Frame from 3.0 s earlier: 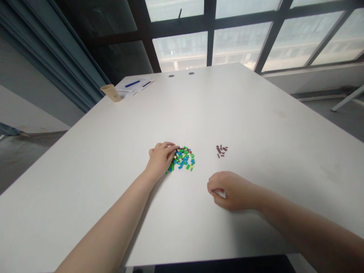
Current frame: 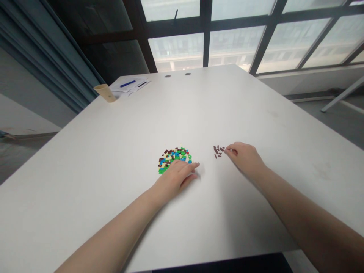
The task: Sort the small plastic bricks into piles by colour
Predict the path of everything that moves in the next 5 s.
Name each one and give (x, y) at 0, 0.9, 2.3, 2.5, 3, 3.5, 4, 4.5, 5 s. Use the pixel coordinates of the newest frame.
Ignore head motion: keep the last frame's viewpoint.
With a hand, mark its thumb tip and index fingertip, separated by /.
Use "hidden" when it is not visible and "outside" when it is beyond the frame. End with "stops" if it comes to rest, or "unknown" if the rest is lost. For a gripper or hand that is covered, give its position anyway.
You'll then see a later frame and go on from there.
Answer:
long brown brick: hidden hidden (201, 175) (222, 152) (226, 154) stops
thin brown brick: hidden hidden hidden hidden hidden hidden (174, 151) (199, 174) (220, 157)
left hand: (194, 177)/(199, 168) (156, 153)/(162, 151) (199, 183)/(197, 176) (195, 177)/(194, 168) (192, 174)/(192, 166) (165, 150)/(169, 149) (174, 153)/(176, 152) (197, 177)/(197, 174) (190, 169)/(190, 159)
right hand: (227, 150)/(226, 153) (228, 152)/(227, 155) (209, 173)/(205, 174) (225, 153)/(222, 155) (229, 153)/(229, 154) (210, 196)/(210, 201) (208, 188)/(207, 190) (206, 178)/(202, 176) (223, 158)/(222, 162)

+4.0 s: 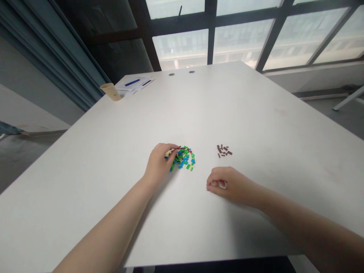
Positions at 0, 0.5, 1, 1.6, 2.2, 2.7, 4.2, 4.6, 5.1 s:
thin brown brick: (177, 149) (202, 173) (224, 156) stops
long brown brick: hidden hidden hidden hidden (173, 151) (203, 177) (224, 160) stops
left hand: (177, 152)/(179, 150) (200, 175)/(200, 173) (192, 168)/(193, 158) (171, 148)/(171, 144) (172, 152)/(173, 152) (199, 175)/(201, 181) (175, 152)/(183, 146) (172, 151)/(178, 151) (173, 152)/(179, 152)
right hand: (210, 187)/(210, 189) (209, 177)/(205, 175) (227, 157)/(225, 162) (225, 158)/(224, 161) (210, 194)/(221, 199) (208, 180)/(205, 177) (214, 194)/(227, 199) stops

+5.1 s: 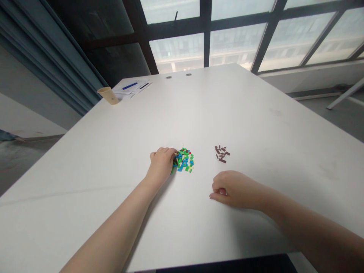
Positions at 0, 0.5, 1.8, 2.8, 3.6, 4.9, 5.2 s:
tiny brown brick: hidden hidden (203, 192) (202, 188) (211, 195) hidden hidden
left hand: (172, 155)/(178, 155) (176, 155)/(180, 154) (206, 187)/(202, 184) (204, 180)/(202, 178) (201, 174)/(199, 178) (167, 165)/(167, 164) (167, 166)/(167, 165)
right hand: (213, 196)/(226, 198) (212, 193)/(224, 197) (205, 192)/(207, 196) (204, 189)/(205, 192) (214, 193)/(214, 197) (212, 181)/(219, 187) (211, 183)/(218, 189)

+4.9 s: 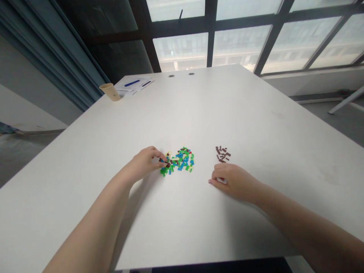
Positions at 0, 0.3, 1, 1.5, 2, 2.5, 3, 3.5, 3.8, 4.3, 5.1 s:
short brown brick: (168, 165) (168, 164) (202, 181) (224, 164) hidden hidden hidden (225, 165) stops
green brick: hidden hidden hidden (191, 170) (191, 170) (197, 173) (200, 172) (238, 144) stops
green brick: hidden hidden hidden hidden hidden hidden hidden hidden hidden (192, 172) (213, 164)
left hand: (167, 164)/(167, 163) (167, 164)/(167, 164) (200, 180)/(199, 186) (183, 166)/(189, 164) (187, 170)/(191, 170) (194, 175)/(199, 176) (198, 174)/(201, 175) (195, 175)/(201, 176) (188, 169)/(196, 168) (189, 171)/(194, 172) (195, 170)/(197, 166)
right hand: (212, 181)/(218, 187) (211, 183)/(218, 189) (206, 184)/(203, 184) (227, 164)/(226, 166) (216, 172)/(217, 173) (204, 178)/(202, 177) (202, 178)/(200, 177) (241, 145)/(239, 145) (243, 140)/(237, 141) (202, 185)/(205, 188) (217, 163)/(216, 166)

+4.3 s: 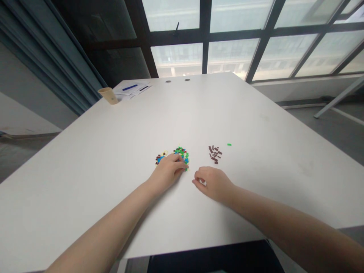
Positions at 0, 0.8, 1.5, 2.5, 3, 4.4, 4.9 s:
green brick: (186, 168) (204, 160) (231, 147) stops
cream brick: hidden hidden hidden (199, 157) (208, 132) stops
left hand: (184, 168)/(188, 170) (188, 167)/(191, 163) (189, 172)/(191, 171) (191, 168)/(191, 168) (190, 168)/(190, 167) (185, 165)/(185, 165) (187, 164)/(186, 165)
right hand: (195, 181)/(198, 183) (209, 160)/(208, 164) (207, 167)/(208, 169) (202, 156)/(201, 158) (210, 132)/(210, 133) (196, 170)/(202, 174) (196, 180)/(201, 184)

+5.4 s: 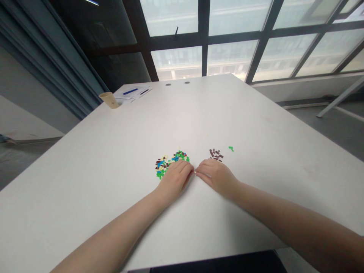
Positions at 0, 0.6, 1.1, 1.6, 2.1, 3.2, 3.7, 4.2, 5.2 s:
cream brick: (195, 173) (210, 137) hidden hidden hidden hidden (207, 137) stops
small white brick: hidden hidden hidden (191, 167) (191, 168) (219, 137) (221, 136) stops
left hand: (192, 173)/(194, 174) (183, 168)/(185, 166) (184, 168)/(185, 167) (189, 167)/(191, 168) (189, 168)/(192, 171) (172, 161)/(177, 160) (181, 171)/(185, 172) (184, 173)/(187, 172) (185, 170)/(188, 165)
right hand: (197, 175)/(196, 175) (211, 136)/(211, 137) (202, 154)/(200, 157) (194, 170)/(193, 170) (193, 171)/(190, 172) (221, 139)/(219, 141) (198, 186)/(203, 189) (198, 181)/(201, 184) (193, 173)/(193, 172)

